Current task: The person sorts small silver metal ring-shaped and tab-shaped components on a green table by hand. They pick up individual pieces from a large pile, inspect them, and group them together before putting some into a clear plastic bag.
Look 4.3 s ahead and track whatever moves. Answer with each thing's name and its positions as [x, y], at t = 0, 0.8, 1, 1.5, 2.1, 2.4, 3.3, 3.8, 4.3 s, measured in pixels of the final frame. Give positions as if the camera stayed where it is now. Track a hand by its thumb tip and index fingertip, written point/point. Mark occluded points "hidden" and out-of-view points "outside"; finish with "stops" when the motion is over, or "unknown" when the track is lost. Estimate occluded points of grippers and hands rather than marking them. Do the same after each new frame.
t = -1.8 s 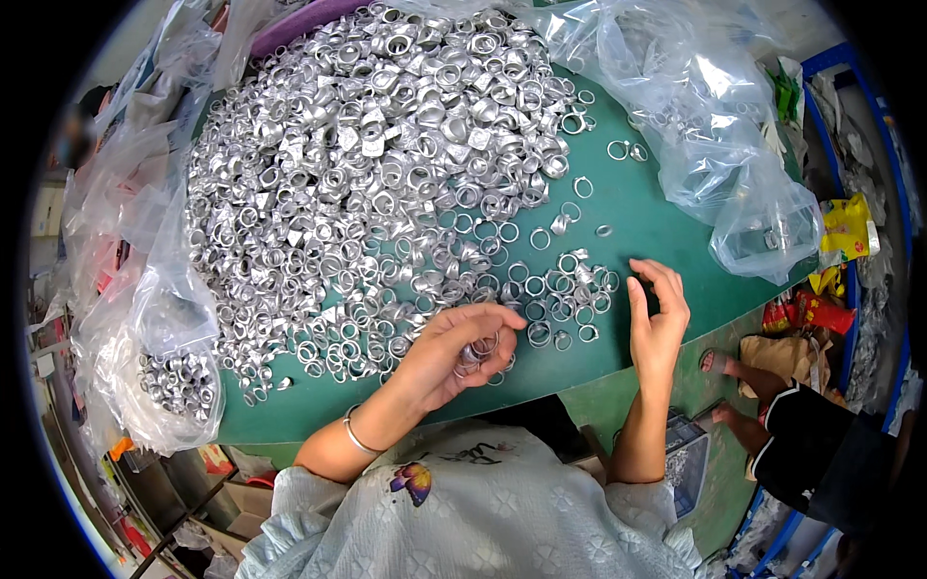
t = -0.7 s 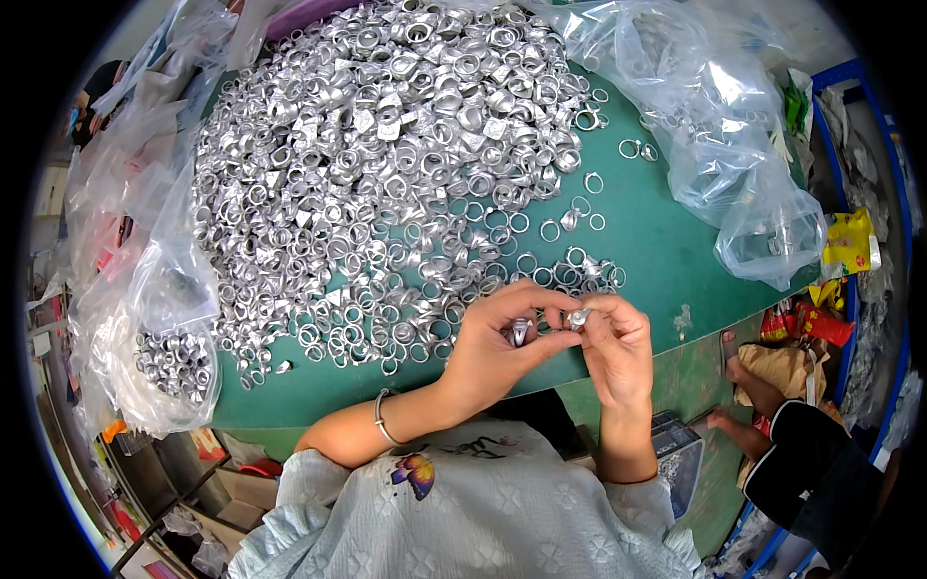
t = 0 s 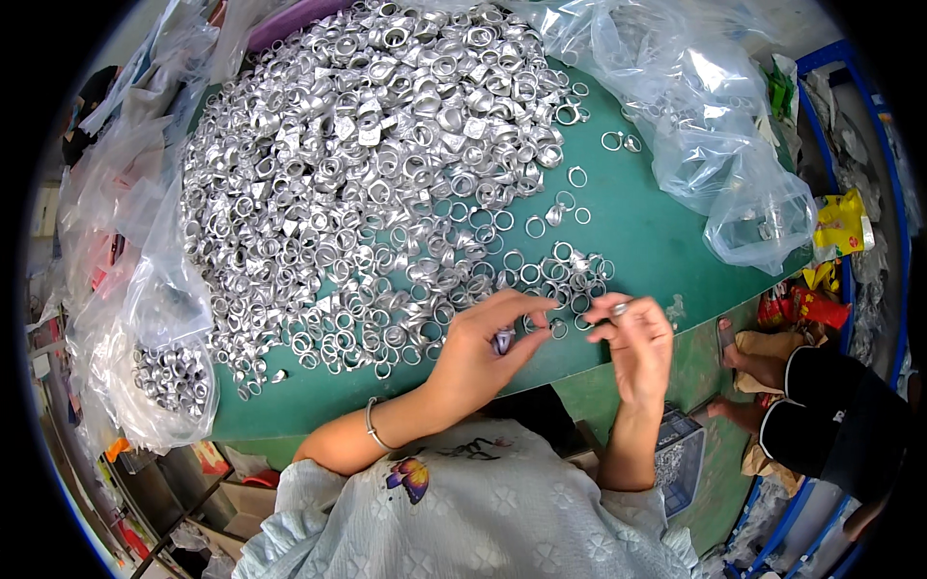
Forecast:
handful of silver rings: [503, 342] [488, 348] [486, 349] [471, 351] outside hidden hidden hidden hidden
silver ring: [618, 310] [651, 277] [620, 255] hidden hidden hidden hidden hidden hidden
silver signet ring: [555, 214] [555, 214] [555, 214] [555, 214] [555, 214] [555, 214] [557, 214] [560, 247] [561, 288]
left hand: [543, 338]/[554, 312] [521, 343]/[534, 321] [521, 346]/[532, 322] [485, 308]/[512, 305] outside outside [517, 258]/[538, 235] [548, 231]/[559, 222] [532, 284]/[552, 276]
right hand: [626, 310]/[616, 317] [652, 289]/[648, 284] [633, 279]/[634, 292] [604, 288]/[610, 282] [603, 277]/[607, 276] [608, 281]/[612, 281] [573, 228]/[575, 203] [593, 249]/[598, 227] [559, 296]/[563, 280]

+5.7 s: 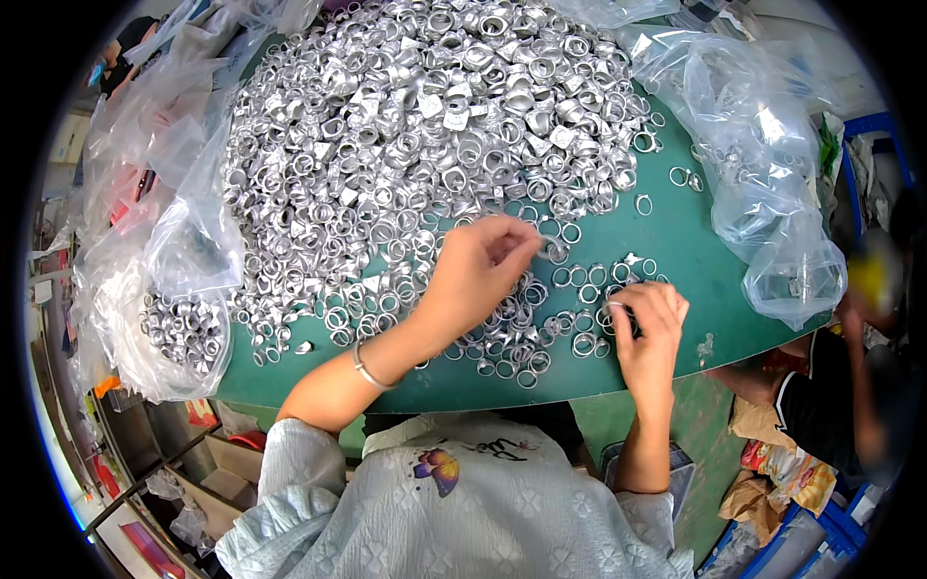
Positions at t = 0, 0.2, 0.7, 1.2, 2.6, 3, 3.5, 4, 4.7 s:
silver signet ring: [555, 250] [560, 295] [542, 325] hidden hidden [456, 261] [458, 290] [459, 321] [452, 341]
silver signet ring: [614, 308] [600, 316] [583, 338] hidden hidden hidden hidden hidden hidden
silver signet ring: hidden hidden hidden hidden hidden [508, 259] [503, 311] [502, 328] [495, 352]
silver signet ring: hidden hidden hidden hidden hidden [551, 270] [551, 303] [553, 295] [565, 343]
left hand: [539, 253]/[538, 248] [548, 293]/[560, 295] [543, 326]/[557, 319] [512, 319]/[512, 294] [486, 310]/[493, 286] [497, 258]/[502, 260] [502, 310]/[522, 316] [501, 317]/[516, 324] [492, 338]/[507, 342]
right hand: [612, 308]/[620, 298] [607, 310]/[597, 300] [590, 325]/[573, 316] [562, 303]/[572, 283] [536, 276]/[534, 256] [559, 268]/[559, 270] [566, 295]/[553, 292] [573, 297]/[554, 297] [563, 343]/[551, 325]

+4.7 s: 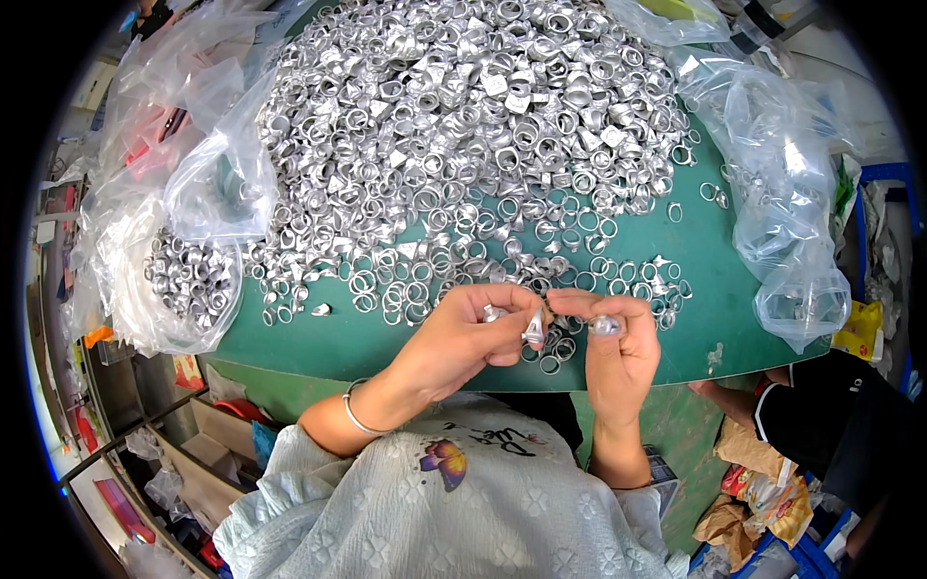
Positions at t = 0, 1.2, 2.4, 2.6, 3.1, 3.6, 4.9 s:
silver signet ring: [605, 326] [622, 329] [530, 330] [520, 338] hidden hidden hidden
left hand: [534, 314]/[546, 319] [478, 293]/[480, 278] [500, 345]/[518, 308] [507, 364]/[522, 317] [518, 353]/[536, 315] [511, 243]/[503, 227] [493, 256]/[489, 229]
right hand: [604, 325]/[593, 307] [622, 287]/[606, 265] [538, 322]/[529, 316] [531, 327]/[525, 323] [539, 316]/[528, 328] [529, 220]/[543, 233] [577, 242]/[582, 231]

